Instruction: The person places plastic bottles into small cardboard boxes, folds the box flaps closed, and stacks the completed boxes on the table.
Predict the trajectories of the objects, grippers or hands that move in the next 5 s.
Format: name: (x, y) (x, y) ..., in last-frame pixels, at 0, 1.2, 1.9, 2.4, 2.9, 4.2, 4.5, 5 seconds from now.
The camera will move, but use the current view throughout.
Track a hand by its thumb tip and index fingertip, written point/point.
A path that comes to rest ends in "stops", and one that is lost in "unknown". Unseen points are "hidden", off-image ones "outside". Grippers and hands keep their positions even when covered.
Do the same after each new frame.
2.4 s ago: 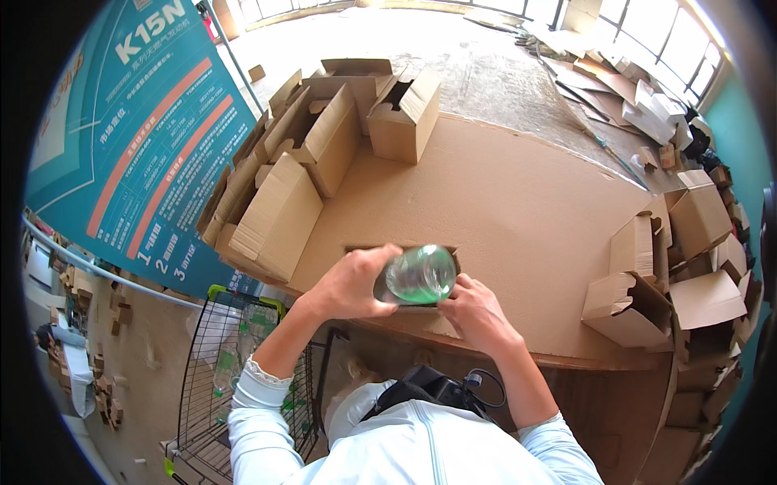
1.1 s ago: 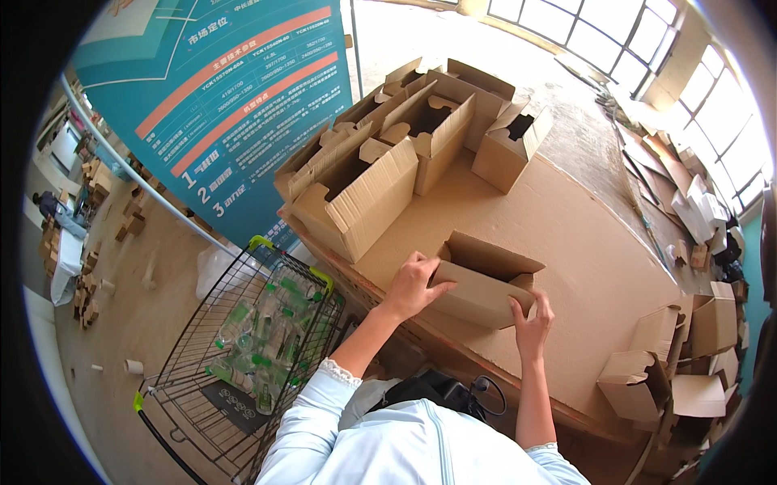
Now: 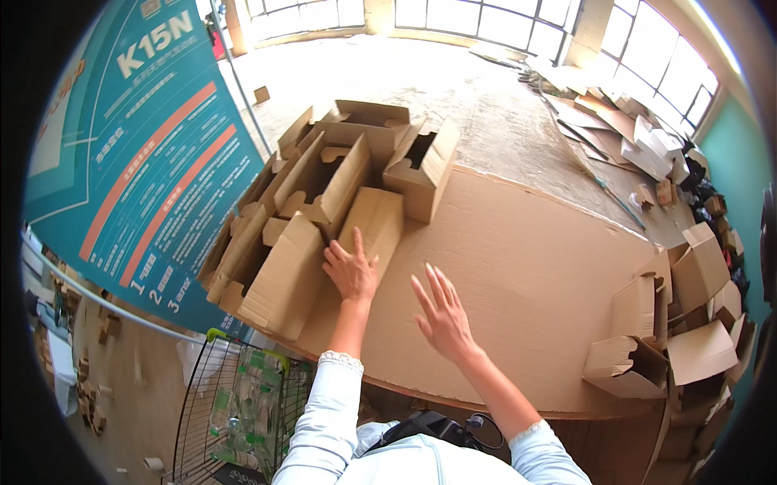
small cardboard box: (625, 367) (552, 352) (404, 335) (425, 334) (417, 349) (416, 358) stops
clear bottle with green cap: hidden hidden hidden (278, 451) (202, 405) (414, 359) hidden hidden
left hand: (374, 259)/(355, 228) (327, 349)/(322, 333) (274, 457)/(263, 454) (294, 462)/(271, 455) (212, 407)/(190, 392) (376, 395)/(360, 357) (385, 360)/(360, 318) (391, 380)/(404, 328)
right hand: (415, 318)/(414, 278) (565, 371)/(566, 370) (441, 341)/(433, 332) (471, 366)/(476, 355) (468, 376)/(464, 377) (456, 384)/(464, 364) (457, 357)/(471, 321) (448, 375)/(439, 329)

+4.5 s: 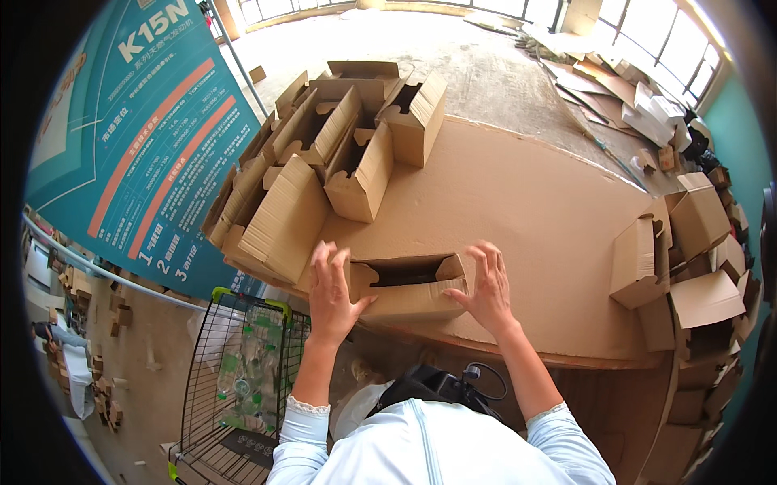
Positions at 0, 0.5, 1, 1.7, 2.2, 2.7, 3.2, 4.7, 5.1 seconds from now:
small cardboard box: (407, 287) (406, 291) (323, 262) (323, 239) stops
small cardboard box: (639, 261) (639, 261) (639, 261) (639, 261) (635, 256) (462, 237) (451, 269) (451, 273) (459, 261)
clear bottle with green cap: hidden hidden hidden hidden hidden hidden (262, 421) (292, 270) (332, 260)
left hand: (376, 291)/(349, 248) (386, 317)/(395, 260) (322, 295)/(306, 264) (312, 280)/(296, 249) (358, 288)/(357, 263) (280, 359)/(271, 349) (267, 413)/(258, 408) (244, 296)/(265, 224) (311, 260)/(300, 234)
right hand: (450, 290)/(460, 250) (443, 311)/(429, 260) (354, 249)/(323, 230) (561, 239)/(559, 214) (617, 262)/(628, 257) (497, 263)/(499, 254) (503, 286)/(508, 281) (478, 298)/(481, 293) (490, 301)/(497, 272)

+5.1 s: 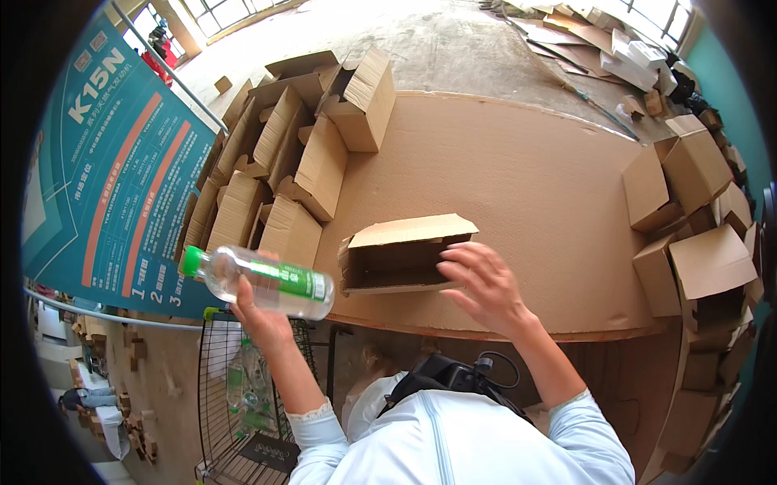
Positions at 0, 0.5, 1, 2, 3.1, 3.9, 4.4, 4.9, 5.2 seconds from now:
small cardboard box: (407, 255) (415, 249) (410, 242) (422, 269) (419, 267) (428, 263) (425, 255) stops
clear bottle with green cap: (259, 283) (330, 248) (325, 254) (325, 254) (292, 275) (419, 264) (438, 262) (429, 256) hidden
left hand: (247, 283)/(245, 254) (345, 262)/(316, 237) (353, 267)/(356, 230) (364, 296)/(354, 265) (306, 302)/(297, 274) (385, 292)/(387, 257) (407, 277)/(420, 249) (391, 280)/(374, 253) (401, 262)/(403, 205)
right hand: (451, 292)/(451, 261) (456, 265)/(460, 208) (447, 267)/(445, 227) (459, 308)/(466, 269) (448, 296)/(451, 282) (454, 293)/(456, 294) (447, 294)/(450, 292) (456, 282)/(463, 255) (462, 260)/(472, 212)

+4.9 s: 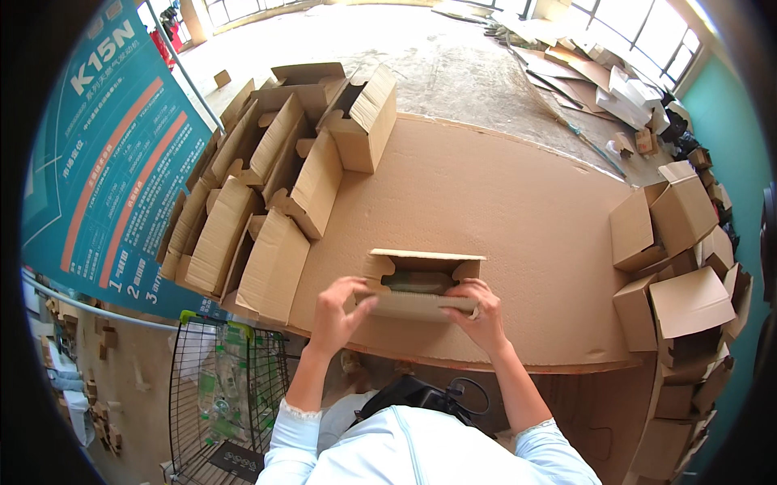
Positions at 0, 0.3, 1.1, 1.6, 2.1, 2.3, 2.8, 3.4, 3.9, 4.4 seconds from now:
small cardboard box: (422, 286) (422, 287) (360, 203) (355, 193) stops
larger cardboard box: (693, 319) (693, 319) (693, 319) (693, 319) (693, 319) (695, 319) (673, 230) (431, 261) (438, 261) (419, 290)
left hand: (381, 306)/(365, 277) (391, 288)/(399, 233) (368, 241)/(344, 202) (352, 207)/(331, 181) (306, 228)/(296, 201) (306, 245)/(297, 222) (218, 344)/(210, 332) (235, 402)/(217, 395) (229, 395)/(215, 389) (222, 399)/(213, 396)
right hand: (443, 312)/(452, 288) (450, 292)/(465, 246) (388, 217)/(374, 180) (531, 301)/(545, 272) (718, 338)/(722, 346) (695, 311)/(690, 323) (675, 284)/(679, 275) (504, 286)/(502, 282) (502, 303)/(501, 290) (478, 334)/(471, 325)

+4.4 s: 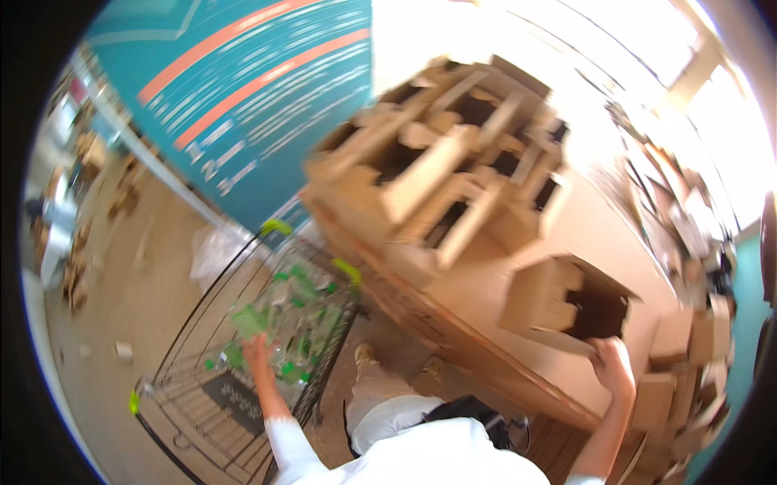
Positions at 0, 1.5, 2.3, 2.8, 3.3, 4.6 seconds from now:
larger cardboard box: (568, 306) (552, 292) (553, 287) (566, 294) (558, 294) (559, 293)
clear bottle with green cap: (251, 325) (542, 296) hidden hidden hidden (562, 291)
clear bottle with green cap: (322, 331) (322, 331) (322, 331) (326, 325) (295, 315) (610, 308)
left hand: (262, 338)/(247, 330) (516, 293)/(518, 282) (282, 340)/(272, 338) (344, 347)/(320, 332) (312, 337)/(296, 331) (544, 309)/(549, 302)
right hand: (588, 354)/(585, 346) (567, 341)/(569, 334) (593, 326)/(602, 317) (607, 341)/(616, 330) (593, 340)/(601, 327) (578, 337)/(591, 331)

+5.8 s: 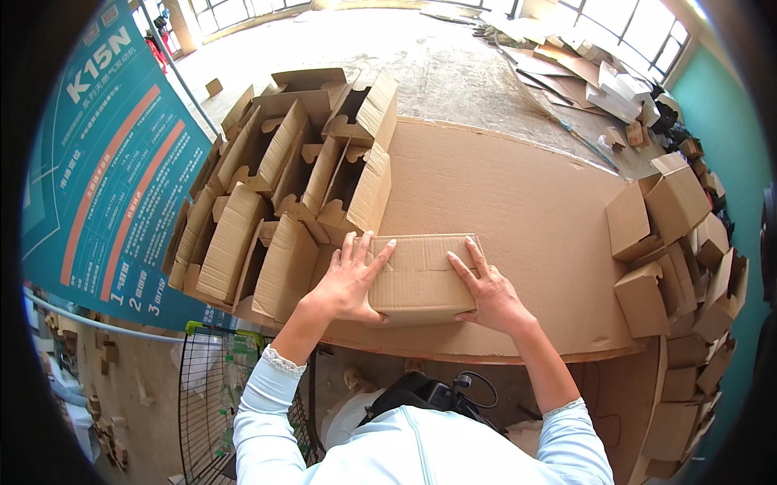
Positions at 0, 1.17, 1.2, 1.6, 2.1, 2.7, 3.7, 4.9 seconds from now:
larger cardboard box: (422, 279) (331, 283) stops
small cardboard box: (646, 299) (646, 299) (646, 299) (646, 299) (606, 284) (459, 282) (500, 279) (476, 315)
clear bottle with green cap: hidden hidden hidden hidden hidden hidden (255, 379) (500, 281)
left hand: (378, 318)/(393, 243) (342, 334)/(296, 297) (338, 337)/(294, 296) (360, 340)/(328, 295) (397, 338)/(394, 308) (210, 417)/(204, 412) (266, 381)/(252, 384) (506, 313)/(495, 264)
right hand: (463, 319)/(452, 255) (367, 253)/(335, 233) (371, 253)/(340, 232) (621, 278)/(638, 257) (614, 307)/(610, 301) (502, 300)/(494, 295) (521, 301)/(515, 295) (501, 340)/(505, 325)

